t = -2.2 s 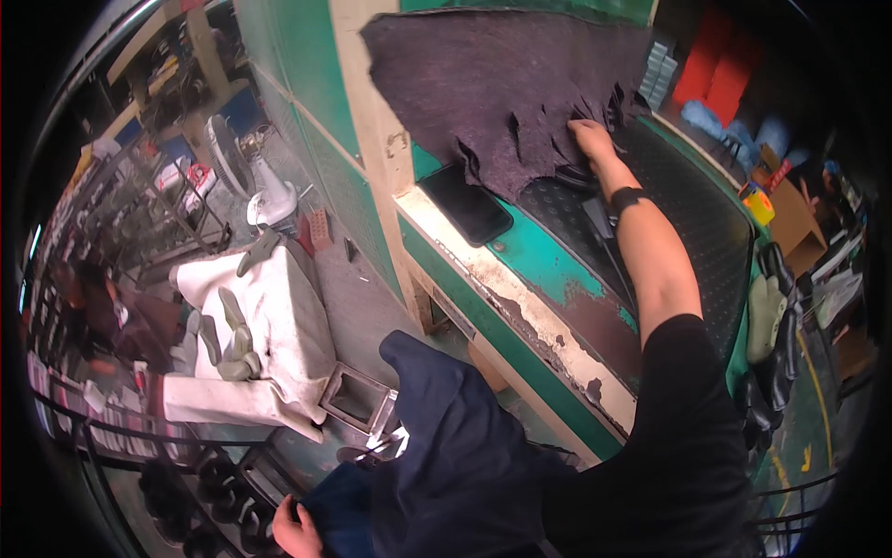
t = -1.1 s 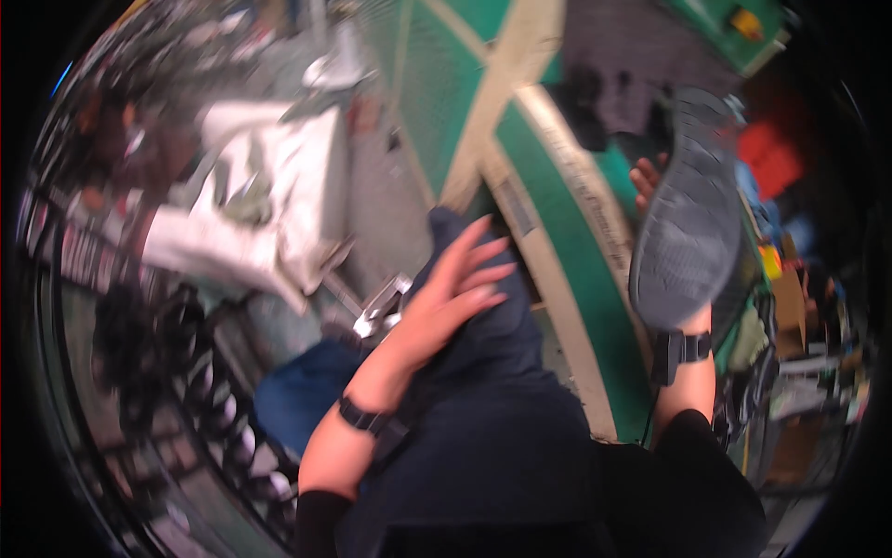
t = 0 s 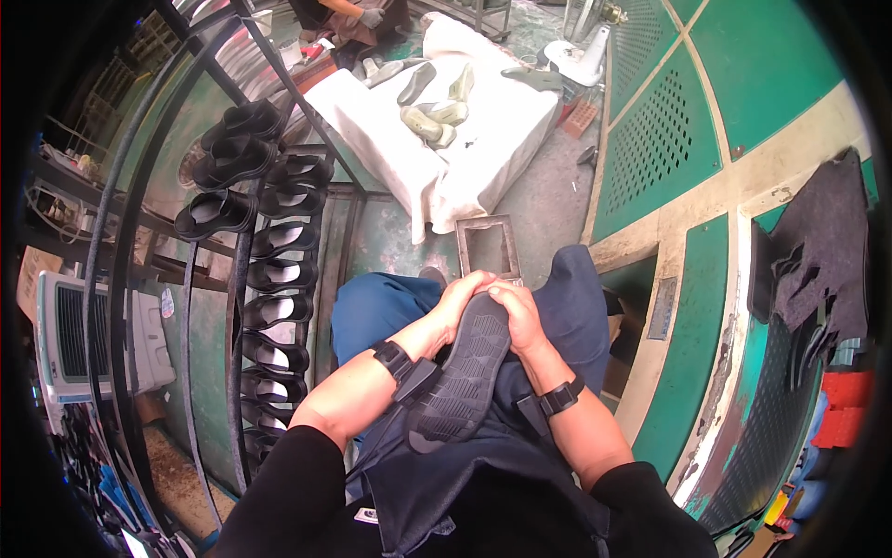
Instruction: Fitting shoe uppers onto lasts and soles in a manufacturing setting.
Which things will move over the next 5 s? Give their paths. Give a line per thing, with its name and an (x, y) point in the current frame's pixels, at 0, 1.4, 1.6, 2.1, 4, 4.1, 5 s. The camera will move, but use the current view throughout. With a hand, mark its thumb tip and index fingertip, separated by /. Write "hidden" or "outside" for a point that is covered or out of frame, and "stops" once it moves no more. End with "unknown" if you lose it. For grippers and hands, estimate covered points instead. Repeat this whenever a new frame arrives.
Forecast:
black slip-on shoe: (460, 371) (470, 374) (466, 376) (487, 344) hidden hidden (196, 312)
black slip-on shoe: hidden hidden hidden hidden (831, 355) (831, 355) (792, 428)
left hand: (486, 273)/(500, 281) (448, 394)/(464, 375) (442, 405)/(458, 373) (443, 422)/(451, 338) (332, 294)/(324, 279) (350, 296)/(339, 279) (552, 370)/(572, 346)
right hand: (493, 293)/(475, 295) (513, 268)/(491, 283) (517, 264)/(493, 281) (511, 275)/(494, 275) (809, 286)/(809, 275) (818, 294)/(822, 287) (813, 424)/(803, 409)

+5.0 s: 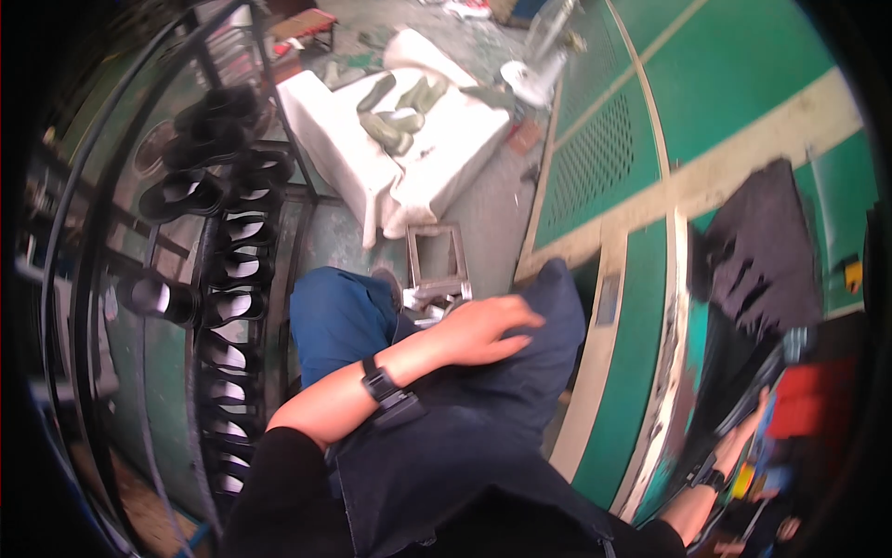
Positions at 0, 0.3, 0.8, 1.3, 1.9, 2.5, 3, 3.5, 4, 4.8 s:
black slip-on shoe: (746, 395) (636, 366) (440, 352) (432, 354) (453, 330) (447, 343) (319, 275) (331, 319) (298, 283) hidden
olive green shoe last: hidden hidden hidden hidden hidden hidden (442, 249) (433, 95) stops
left hand: (524, 343)/(540, 322) (601, 397)/(620, 323) (434, 301)/(437, 299) (450, 270)/(458, 280) (422, 318)/(459, 327) (411, 344)/(451, 347) (309, 345)/(359, 272) (337, 432)/(263, 312) (384, 369)/(361, 344) (194, 260)/(174, 247)
right hand: (766, 389)/(753, 380) (746, 352)/(720, 298) (476, 272)/(466, 276) (461, 280)/(442, 287) (505, 233)/(469, 242) (497, 232)/(472, 233) (508, 273)/(456, 281) (398, 250)/(364, 259) (349, 278)/(322, 254) (621, 225)/(597, 219)

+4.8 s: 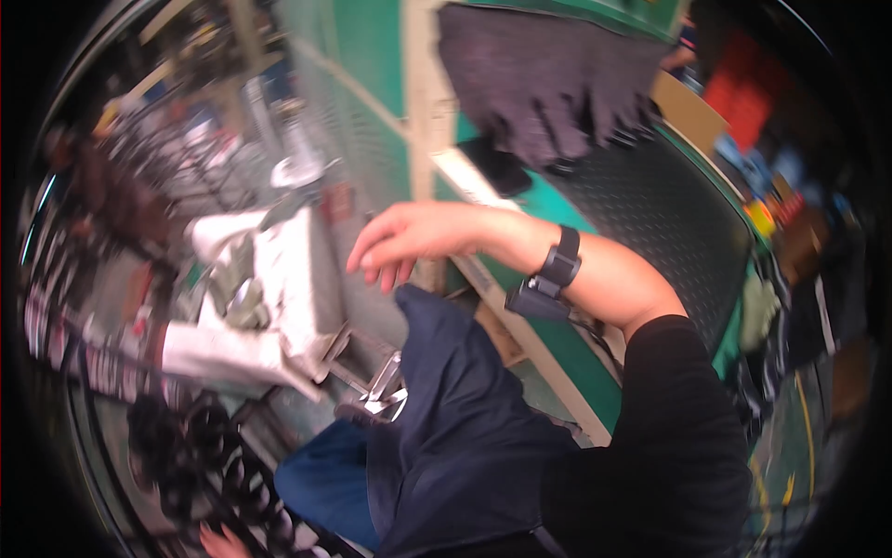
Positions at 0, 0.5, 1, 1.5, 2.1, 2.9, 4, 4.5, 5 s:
black perforated slip-on shoe: hidden (557, 176) (591, 194) (634, 260) (418, 420) (396, 461) (389, 402) (322, 444) (289, 510)
olive green shoe last: hidden hidden hidden hidden hidden hidden hidden (397, 385) (233, 246)
left hand: (220, 523)/(203, 526) (274, 454)/(268, 452) (334, 434)/(333, 426) (427, 394)/(432, 318) (379, 424)/(403, 412) (345, 402)/(356, 394) (354, 473)/(348, 443) (357, 521)/(325, 469) (323, 549)/(291, 509)
right hand: (369, 259)/(359, 269) (536, 134)/(556, 122) (575, 158)/(592, 137) (664, 213)/(600, 188) (383, 347)/(381, 356) (347, 397)/(345, 410) (331, 321)/(325, 332) (392, 363)/(383, 384) (263, 276)/(253, 293)

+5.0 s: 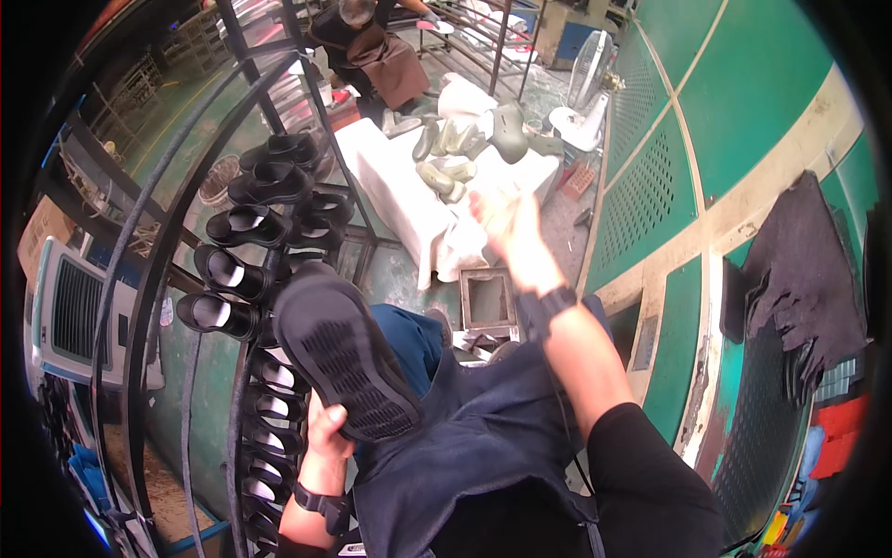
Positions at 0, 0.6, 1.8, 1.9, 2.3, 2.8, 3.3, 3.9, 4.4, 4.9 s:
black perforated slip-on shoe: (346, 356) (357, 347) (410, 308) (427, 297) (472, 270) (458, 277) (452, 295) (437, 304) (444, 326) (431, 342)
olive green shoe last: (509, 133) (480, 145) stops
left hand: (340, 413)/(341, 354) (414, 413)/(385, 387) (431, 409)/(425, 384) (426, 399)/(422, 374) (403, 356)/(402, 324) (401, 355)/(408, 333) (409, 363)/(415, 345) (379, 338)/(381, 304) (380, 310)/(407, 287) (356, 303)/(418, 284)
right hand: (511, 178)/(490, 180) (393, 352)/(372, 327) (441, 325)/(419, 309) (461, 310)/(435, 296) (503, 292)/(477, 273) (475, 313)/(473, 277) (470, 331)/(462, 292) (470, 328)/(464, 297) (484, 346)/(457, 321) (473, 339)/(422, 349)

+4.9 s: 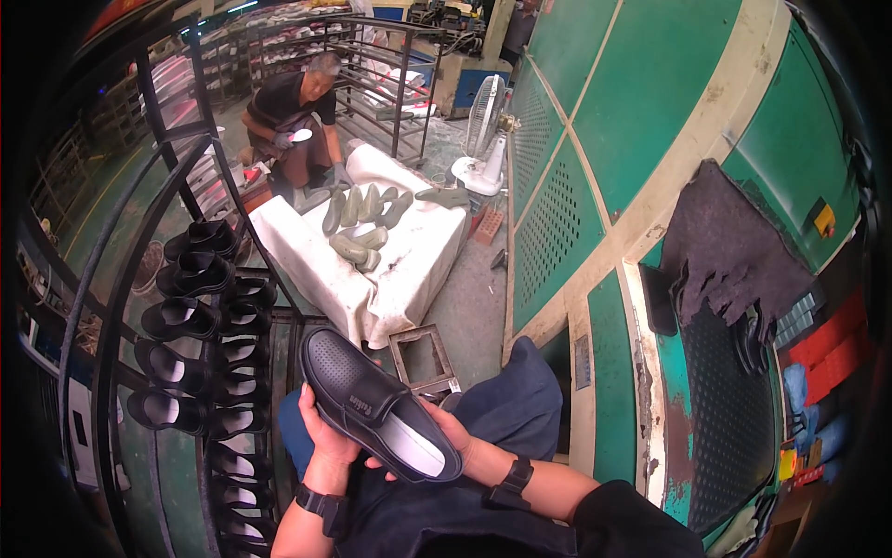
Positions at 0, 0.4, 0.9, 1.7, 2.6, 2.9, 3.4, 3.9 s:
black perforated slip-on shoe: (376, 407) (371, 399) (392, 386) (384, 402) (386, 415) (388, 398) (399, 369) (408, 372)
left hand: (300, 381)/(354, 356) (289, 383)/(327, 354) (309, 374)/(363, 342) (302, 384)/(344, 363) (300, 388)/(364, 362) (312, 381)/(322, 363) (424, 458)/(414, 438) (428, 461)/(412, 452)

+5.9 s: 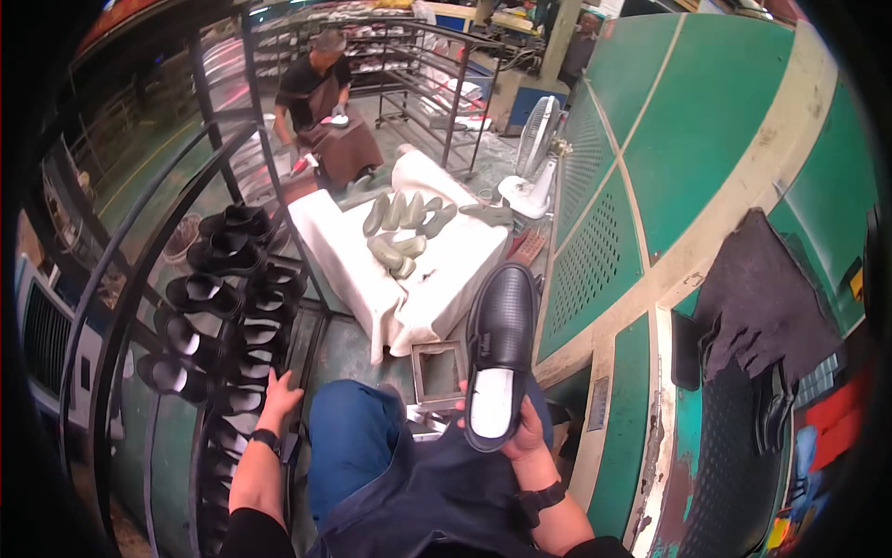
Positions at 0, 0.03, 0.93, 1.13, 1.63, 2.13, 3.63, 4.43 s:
black perforated slip-on shoe: (500, 354) (507, 355) (540, 351) (539, 349) (537, 349) (537, 349) (553, 350) (547, 354)
left hand: (301, 394)/(289, 372) (300, 394)/(287, 371) (327, 381)/(313, 353) (325, 380)/(311, 354) (295, 400)/(271, 380) (277, 443)/(251, 429) (275, 338)/(259, 301) (323, 377)/(328, 362)
right hand: (527, 396)/(481, 374) (536, 395)/(490, 372) (565, 378)/(527, 356) (560, 377)/(523, 355) (557, 376)/(524, 352) (556, 371)/(523, 345) (575, 377)/(539, 352) (567, 380)/(534, 359)

